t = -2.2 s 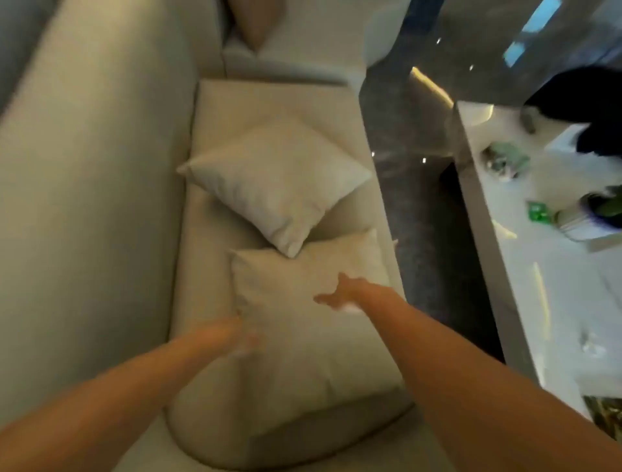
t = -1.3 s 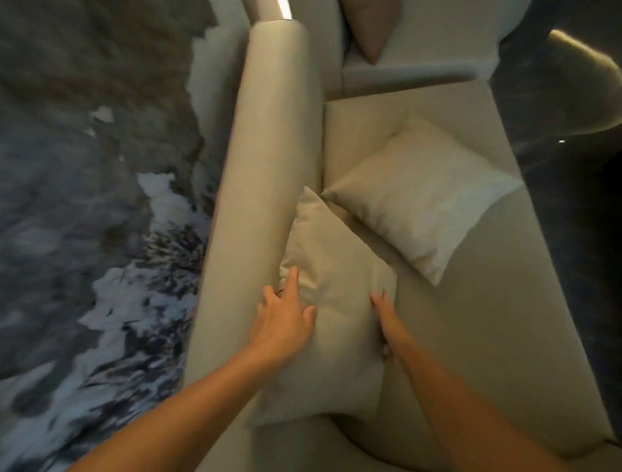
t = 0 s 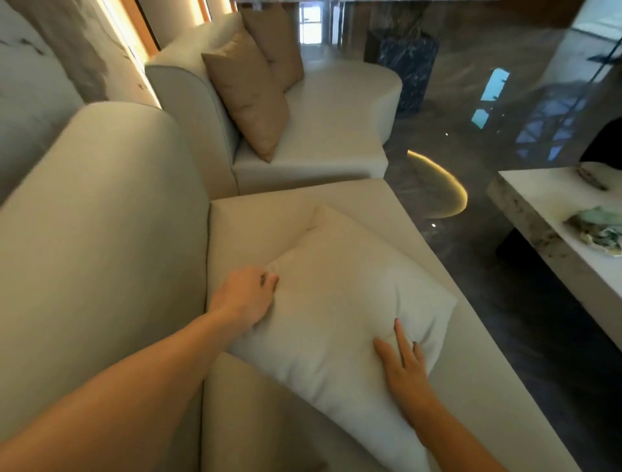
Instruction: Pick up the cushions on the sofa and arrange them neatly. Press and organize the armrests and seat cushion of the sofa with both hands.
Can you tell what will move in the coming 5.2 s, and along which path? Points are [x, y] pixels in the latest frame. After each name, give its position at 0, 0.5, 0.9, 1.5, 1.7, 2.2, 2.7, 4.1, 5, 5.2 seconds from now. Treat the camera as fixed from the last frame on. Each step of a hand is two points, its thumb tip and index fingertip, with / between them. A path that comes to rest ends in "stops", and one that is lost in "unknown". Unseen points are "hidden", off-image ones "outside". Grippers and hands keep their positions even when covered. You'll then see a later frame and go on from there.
cream square cushion: [340, 326] [205, 260] [183, 255] [201, 247] stops
left hand: [276, 269]/[266, 290] [128, 275]/[100, 247] [50, 418]/[57, 329] unknown
right hand: [377, 338]/[397, 316] [203, 257]/[241, 254] [38, 423]/[81, 357] unknown

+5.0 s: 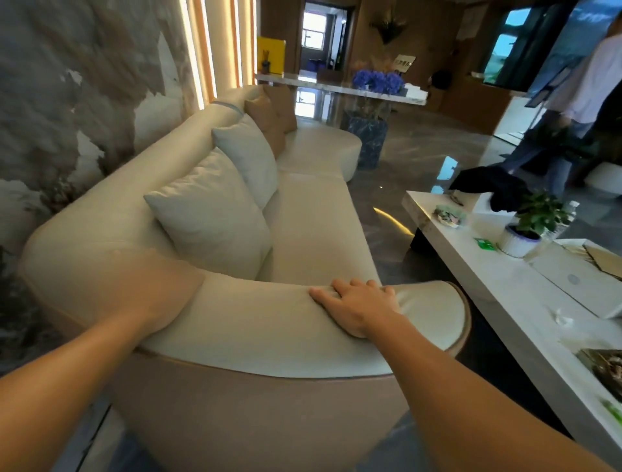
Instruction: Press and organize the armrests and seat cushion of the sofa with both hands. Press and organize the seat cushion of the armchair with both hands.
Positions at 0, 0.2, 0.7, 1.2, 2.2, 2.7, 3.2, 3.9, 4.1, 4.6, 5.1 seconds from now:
left hand: [200, 270]/[188, 262] [196, 268]/[187, 262] [189, 264]/[187, 256] [320, 269]/[298, 256] unknown
right hand: [315, 287]/[330, 289] [315, 283]/[325, 287] [332, 305]/[345, 285] [517, 325]/[528, 369] unknown

